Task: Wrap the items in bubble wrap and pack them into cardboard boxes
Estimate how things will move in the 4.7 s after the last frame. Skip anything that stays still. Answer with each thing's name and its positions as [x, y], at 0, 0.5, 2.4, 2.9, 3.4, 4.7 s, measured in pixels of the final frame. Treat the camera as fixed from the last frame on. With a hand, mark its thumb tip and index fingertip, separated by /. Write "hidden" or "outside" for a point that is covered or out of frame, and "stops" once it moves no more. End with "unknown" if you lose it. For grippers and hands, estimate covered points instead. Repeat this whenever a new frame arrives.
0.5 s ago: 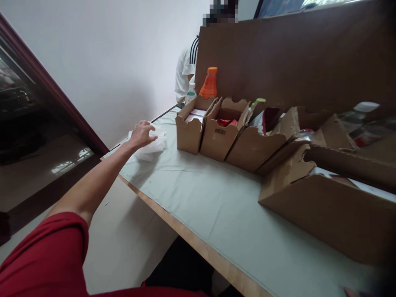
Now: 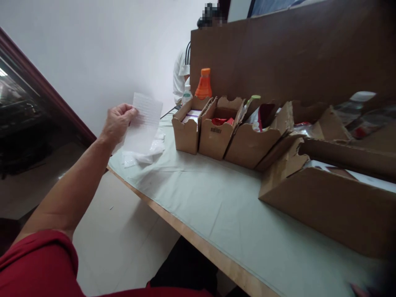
flat bubble wrap sheet: [144, 124] [235, 174] hidden hidden [204, 191] [160, 164]
long bubble wrap strip: hidden hidden [178, 169] [177, 181] stops
curled bubble wrap strip: hidden hidden [144, 133] [148, 132] [137, 121] [265, 259]
left hand: [136, 110]/[136, 112] [215, 161]/[207, 165] [187, 181]/[189, 178] [147, 133]/[148, 130] [135, 122]/[135, 122] [242, 237]/[258, 240]

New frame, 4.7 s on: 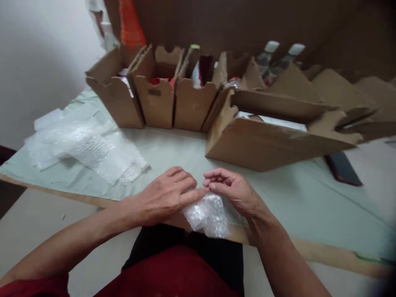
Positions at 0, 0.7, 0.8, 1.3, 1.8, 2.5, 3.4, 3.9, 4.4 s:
curled bubble wrap strip: [207, 213] [255, 193] [242, 191] [229, 190] [224, 189] [225, 188] [223, 208] [202, 195] [194, 182]
left hand: [192, 197]/[204, 193] [245, 207]/[261, 191] [228, 203]/[235, 183] [188, 183]/[192, 173] [193, 188]/[195, 170] [193, 190]/[198, 173] [181, 145]/[185, 141] [160, 199]/[187, 190] [176, 198]/[174, 178]
right hand: [207, 185]/[205, 176] [240, 189]/[232, 176] [236, 189]/[230, 176] [243, 196]/[241, 181] [244, 198]/[249, 180] [237, 199]/[241, 180] [248, 236]/[239, 208] [205, 243]/[196, 224] [220, 226]/[218, 208]

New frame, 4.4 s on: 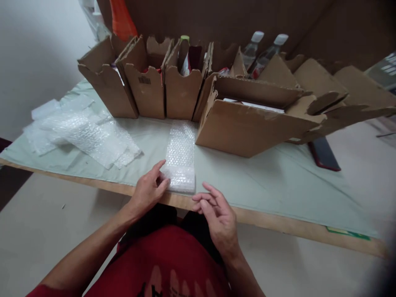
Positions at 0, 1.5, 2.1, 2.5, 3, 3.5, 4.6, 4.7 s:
curled bubble wrap strip: [181, 161] [178, 161] [177, 161] [176, 164] [176, 166] [176, 174] [342, 70] [289, 62]
left hand: [166, 178]/[165, 161] [167, 177]/[169, 168] [170, 177]/[172, 167] [168, 171]/[170, 164] [169, 168]/[168, 160] [172, 185]/[172, 176] [219, 122]/[230, 93] [224, 114]/[231, 99]
right hand: [202, 198]/[202, 183] [186, 184]/[180, 179] [185, 181]/[181, 175] [184, 181]/[181, 170] [183, 183]/[181, 168] [185, 181]/[183, 173] [377, 58]/[377, 48] [321, 50]/[310, 54]

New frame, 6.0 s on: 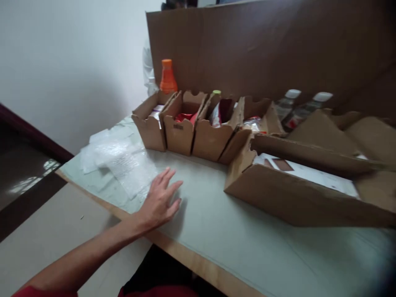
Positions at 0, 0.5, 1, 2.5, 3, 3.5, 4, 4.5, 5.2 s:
cardboard box with white carton: [303, 186] [303, 186] [303, 186] [303, 186] [295, 187] [238, 219] [250, 237] [333, 273] [295, 199]
flat bubble wrap sheet: [123, 163] [123, 163] [135, 176] hidden [112, 159] stops
long bubble wrap strip: [145, 175] [145, 175] [139, 183] hidden hidden hidden hidden hidden hidden
curled bubble wrap strip: hidden hidden hidden hidden [250, 160] [193, 198] [185, 198] [242, 217] [275, 217]
left hand: [176, 198]/[183, 184] [115, 173]/[110, 177] [123, 173]/[120, 175] unknown

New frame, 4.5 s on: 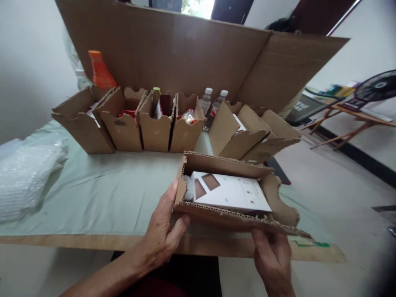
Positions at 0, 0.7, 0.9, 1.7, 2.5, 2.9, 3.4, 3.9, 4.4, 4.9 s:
cardboard box with white carton: [232, 198] [215, 162] [214, 162] [220, 136] [216, 125] stops
cardboard box with red snack packet: [187, 124] [187, 124] [187, 124] [187, 124] [187, 124] [187, 124] [188, 130] [227, 190] [215, 175] [208, 157]
curled bubble wrap strip: [188, 188] [208, 179] [209, 177] hidden hidden hidden hidden hidden hidden hidden
left hand: [187, 219]/[178, 184] [216, 239]/[214, 199] [215, 237]/[216, 200] [221, 185]/[222, 161] [176, 207]/[186, 200] [174, 209]/[185, 201] [166, 185]/[172, 181] [164, 185]/[160, 167] [185, 192]/[182, 171] [181, 182]/[175, 161]
right hand: [253, 225]/[256, 209] [237, 153]/[229, 144] [235, 155]/[226, 144] [244, 160]/[227, 162] [221, 148]/[223, 137] [213, 132]/[216, 126] [188, 137]/[187, 140] [282, 223]/[280, 212] [234, 204]/[237, 198] [225, 177]/[227, 173]

